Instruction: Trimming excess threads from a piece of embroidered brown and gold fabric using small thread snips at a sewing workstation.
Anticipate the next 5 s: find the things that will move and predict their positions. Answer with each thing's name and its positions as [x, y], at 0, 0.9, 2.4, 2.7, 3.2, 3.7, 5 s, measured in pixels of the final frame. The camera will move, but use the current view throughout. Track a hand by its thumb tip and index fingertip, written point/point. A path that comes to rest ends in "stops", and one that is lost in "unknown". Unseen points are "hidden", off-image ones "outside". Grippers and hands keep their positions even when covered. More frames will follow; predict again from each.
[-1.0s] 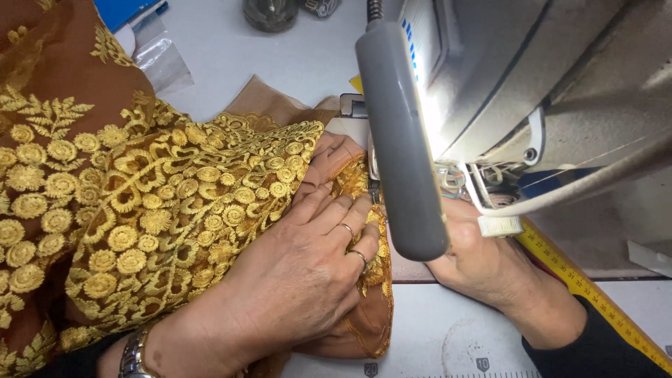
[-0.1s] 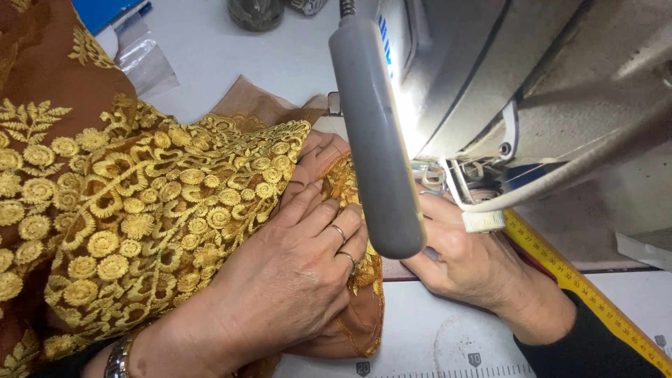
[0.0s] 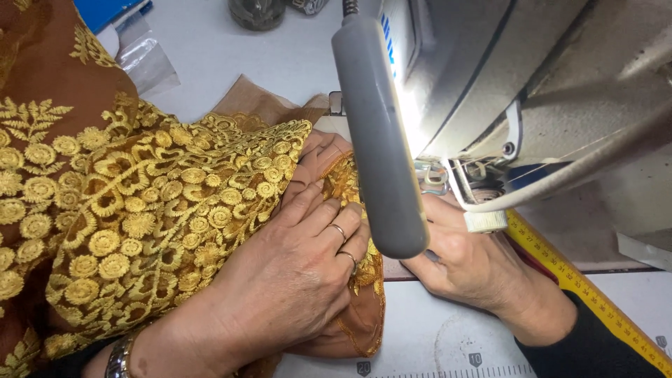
brown and gold embroidered fabric: [168, 210] [170, 208] [170, 208] [171, 207] [170, 207] [168, 212] [184, 210]
left hand: [354, 280]/[364, 226] [354, 273]/[365, 235] [351, 283]/[359, 239] [352, 281]/[362, 231] [353, 276]/[359, 236] [351, 263]/[351, 256] [340, 245]/[330, 273]
right hand: [395, 232]/[396, 241] [392, 230]/[401, 244] [397, 242]/[409, 254] [398, 239]/[410, 253] [404, 240]/[437, 264] [416, 263]/[405, 274] [397, 276]/[374, 275]

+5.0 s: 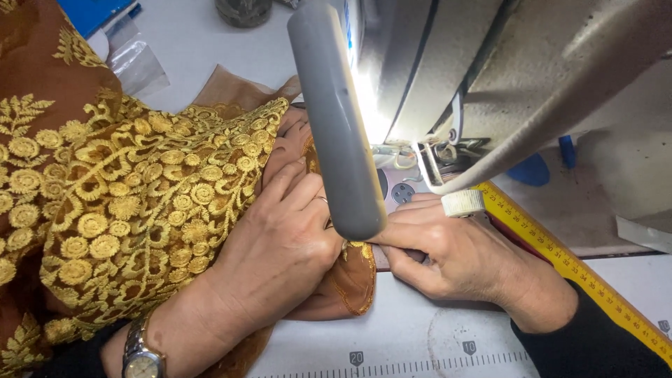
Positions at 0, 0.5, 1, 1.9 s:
left hand: [327, 217]/[319, 246] [340, 228]/[341, 231] [330, 225]/[326, 245] [339, 226]/[346, 223]
right hand: [384, 242]/[361, 244] [380, 210]/[401, 229] [396, 193]/[371, 192] [385, 218]/[403, 237]

